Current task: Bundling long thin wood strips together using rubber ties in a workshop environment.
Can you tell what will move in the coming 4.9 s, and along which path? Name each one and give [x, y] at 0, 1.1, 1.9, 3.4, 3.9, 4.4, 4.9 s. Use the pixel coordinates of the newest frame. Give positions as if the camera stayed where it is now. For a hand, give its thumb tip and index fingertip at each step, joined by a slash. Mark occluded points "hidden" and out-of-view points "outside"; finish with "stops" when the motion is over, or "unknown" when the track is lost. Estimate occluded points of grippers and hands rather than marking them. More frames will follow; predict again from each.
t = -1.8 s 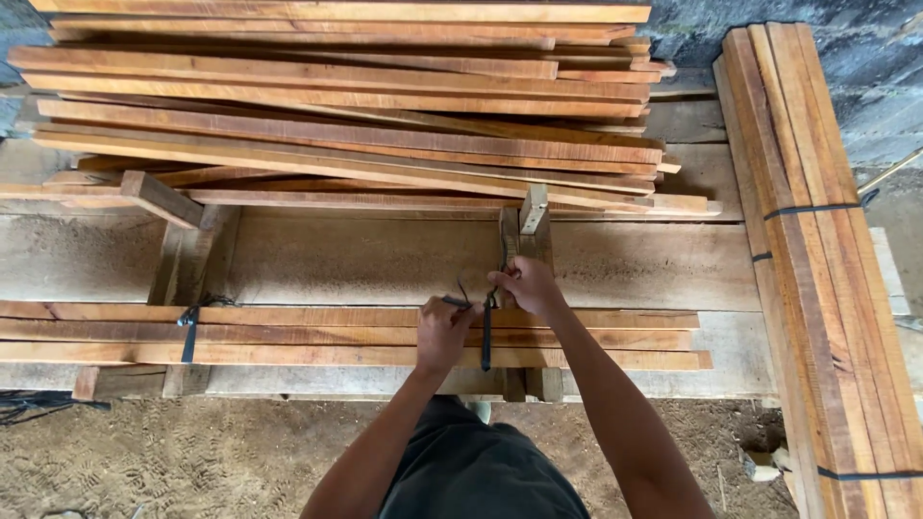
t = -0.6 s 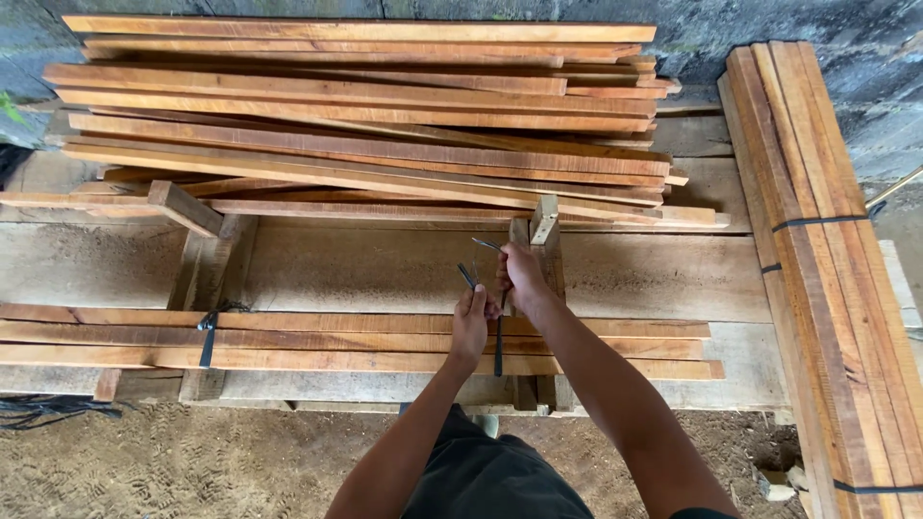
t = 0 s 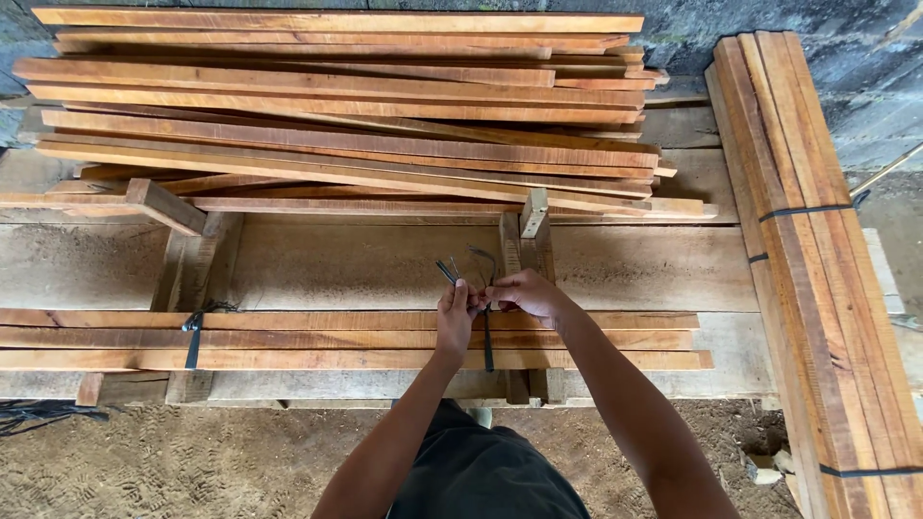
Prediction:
black rubber tie: [486, 307] [491, 324] [487, 332] [484, 343] [478, 336] [484, 325] [483, 339]
left hand: [457, 279]/[473, 296] [479, 314]/[486, 339] [488, 345]/[490, 351] [480, 316]/[481, 333] [466, 331]/[475, 359] [478, 321]/[482, 346] [477, 328]/[477, 355]
right hand: [489, 297]/[488, 295] [492, 253]/[498, 269] [459, 279]/[471, 294] [468, 273]/[474, 291] [465, 271]/[471, 289] [465, 266]/[473, 284] [475, 269]/[478, 288]

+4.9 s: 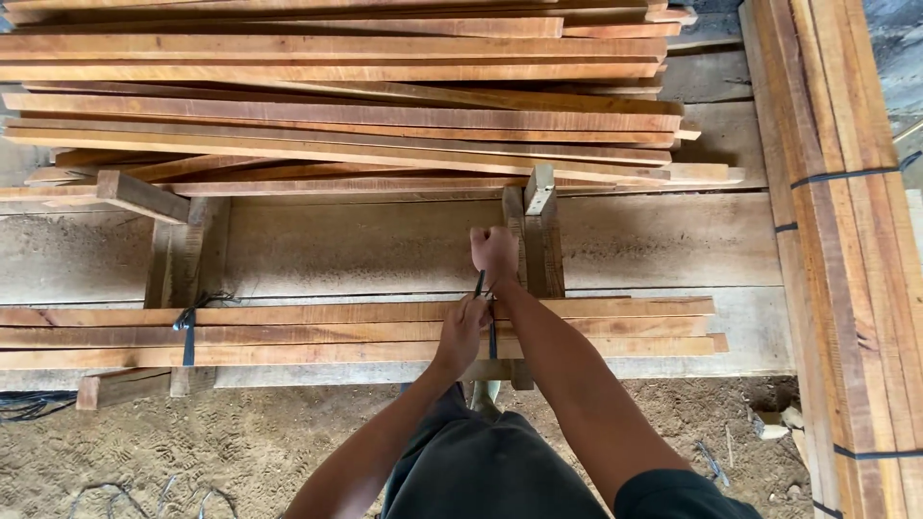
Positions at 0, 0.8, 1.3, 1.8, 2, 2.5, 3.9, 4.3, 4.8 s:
left hand: [481, 295]/[482, 323] [478, 284]/[481, 313] [473, 290]/[474, 321] [477, 280]/[480, 314] [481, 281]/[484, 311] [493, 257]/[485, 274] [491, 272]/[490, 297] [490, 268]/[490, 293] [501, 290]/[495, 272]
right hand: [480, 232]/[483, 252] [466, 238]/[474, 255] [469, 235]/[477, 254] [465, 238]/[473, 252] [475, 226]/[483, 246] [533, 266]/[537, 286] [509, 319]/[496, 313] [511, 314]/[508, 304] [490, 254]/[493, 230]

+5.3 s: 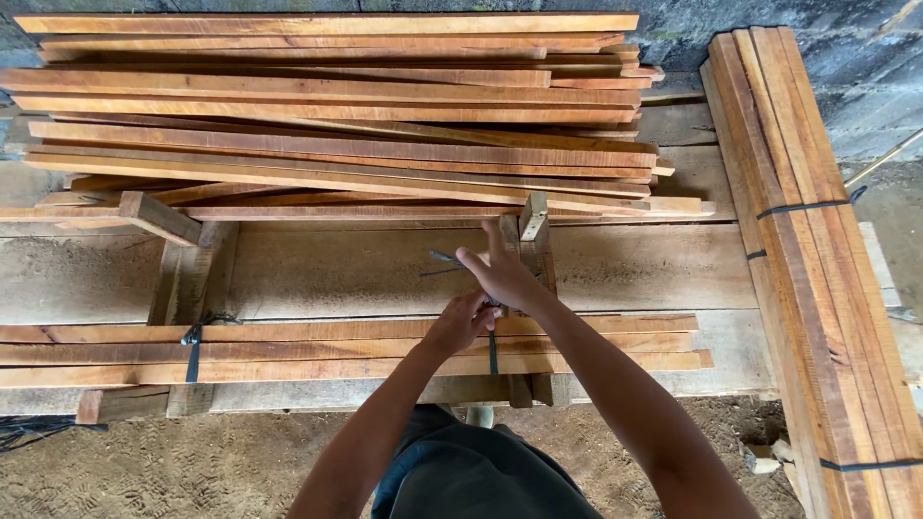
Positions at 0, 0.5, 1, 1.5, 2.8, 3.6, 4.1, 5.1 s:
left hand: [496, 311]/[493, 311] [492, 314]/[487, 313] [495, 314]/[486, 309] [489, 319]/[472, 308] [478, 320]/[471, 319] [492, 325]/[484, 318] [479, 322]/[477, 322] [487, 323]/[475, 326]
right hand: [456, 250]/[481, 219] [496, 318]/[488, 306] [499, 317]/[489, 308] [498, 319]/[490, 310] [489, 315]/[500, 327] [487, 313]/[492, 325] [485, 314]/[494, 321] [499, 302]/[496, 303]

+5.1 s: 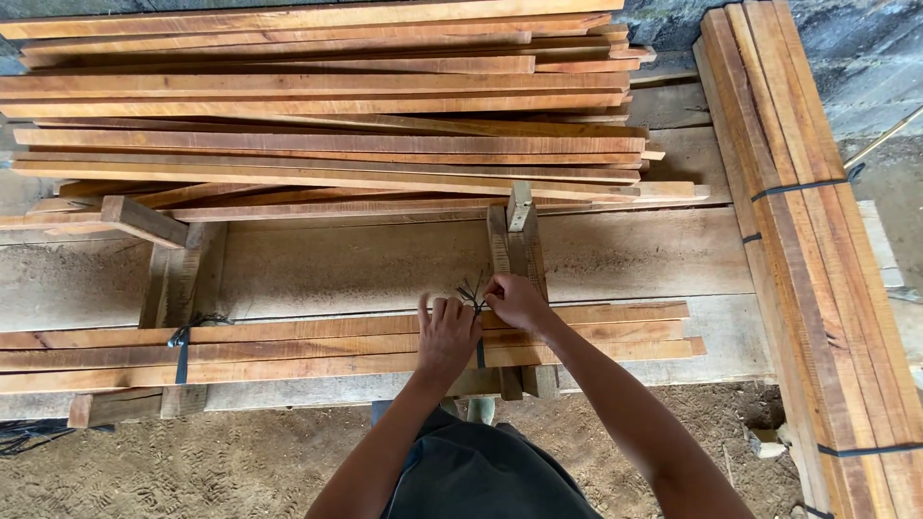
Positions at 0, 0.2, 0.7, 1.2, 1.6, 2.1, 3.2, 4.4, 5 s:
tied bundle of thin wood strips: [322, 349] [322, 349] [322, 349] [322, 349] [326, 347] [319, 350] [288, 348] [327, 300] [318, 294]
black rubber tie: [477, 310] [479, 313] [477, 314] [476, 319] [486, 360] hidden [465, 303] hidden hidden
left hand: [477, 318]/[466, 321] [479, 321]/[468, 323] [478, 322]/[473, 335] [453, 315]/[455, 322] [441, 303]/[439, 304] [443, 301]/[440, 300] [274, 371]/[247, 307] [266, 272]/[252, 291] [254, 266]/[241, 286]
right hand: [490, 296]/[487, 297] [483, 288]/[486, 292] [474, 272]/[472, 279] [472, 273]/[481, 289] [447, 274]/[463, 300] [451, 282]/[466, 296] [424, 337]/[438, 301] [438, 249]/[462, 258] [438, 246]/[453, 254]

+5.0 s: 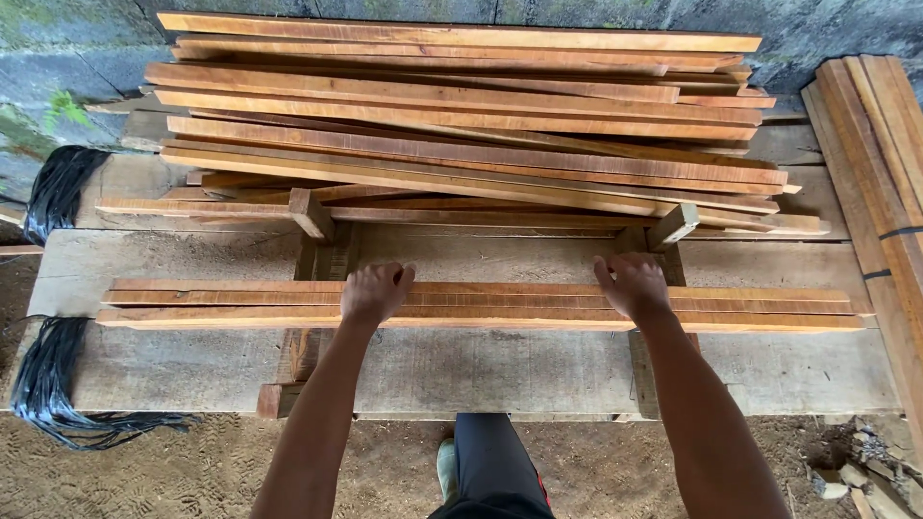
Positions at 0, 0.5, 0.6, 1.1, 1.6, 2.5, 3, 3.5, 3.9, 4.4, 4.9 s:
tied bundle of thin wood strips: [482, 306] [475, 309] [475, 309] [477, 306] [479, 305] [478, 305] [479, 301] [480, 305] [481, 303] [482, 306] [481, 336]
black rubber tie: hidden [651, 314] [651, 314] [650, 313] hidden hidden hidden hidden hidden hidden [639, 382]
left hand: [412, 273]/[394, 293] [442, 275]/[425, 290] [468, 280]/[455, 292] [474, 314]/[465, 275] [425, 330]/[407, 282] [430, 331]/[416, 261] [428, 325]/[407, 281] [428, 330]/[407, 286] [428, 330]/[407, 285] [428, 331]/[406, 286] [433, 356]/[406, 314]
right hand: [598, 265]/[607, 273] [531, 286]/[534, 286] [489, 288]/[497, 280] [481, 316]/[484, 282] [576, 334]/[597, 276] [572, 334]/[597, 260] [577, 330]/[597, 281] [572, 333]/[597, 277] [574, 332]/[597, 279] [579, 336]/[605, 290] [580, 365]/[597, 321]

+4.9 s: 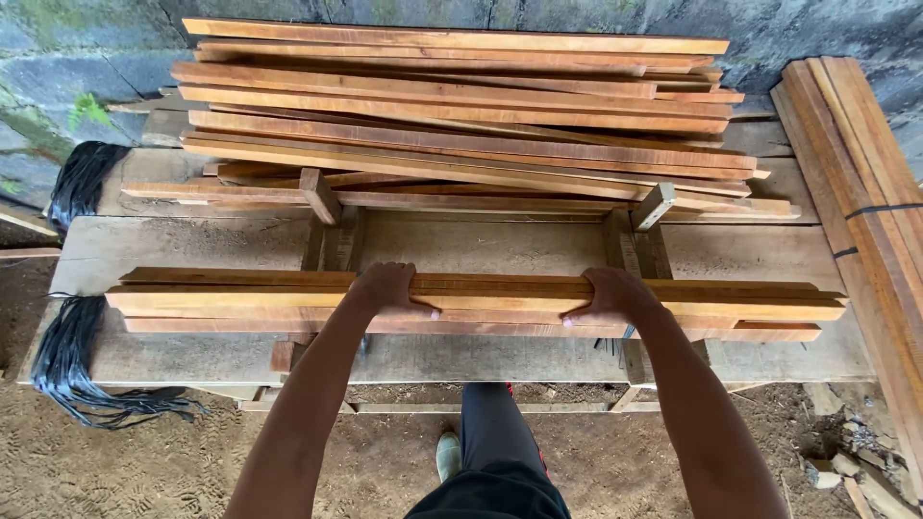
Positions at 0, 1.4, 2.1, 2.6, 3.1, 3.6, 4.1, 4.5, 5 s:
tied bundle of thin wood strips: [476, 301] [470, 282] [477, 266] [467, 242] [480, 242] [472, 243] [465, 239] [469, 243] [495, 249]
black rubber tie: [623, 340] [620, 296] [627, 256] [645, 229] [645, 223] [642, 223] [635, 220] [624, 223] [623, 238]
left hand: [432, 318]/[405, 283] [479, 327]/[485, 270] [414, 295]/[451, 245] [413, 272]/[413, 227] [416, 270]/[412, 227] [416, 270]/[414, 225] [523, 272]/[521, 225] [559, 270]/[558, 226] [621, 271]/[595, 226]
right hand: [568, 324]/[584, 287] [496, 324]/[497, 265] [589, 299]/[567, 245] [578, 281]/[587, 222] [567, 262]/[586, 220] [567, 264]/[585, 220] [556, 264]/[575, 218] [582, 277]/[571, 221] [750, 294]/[737, 223]

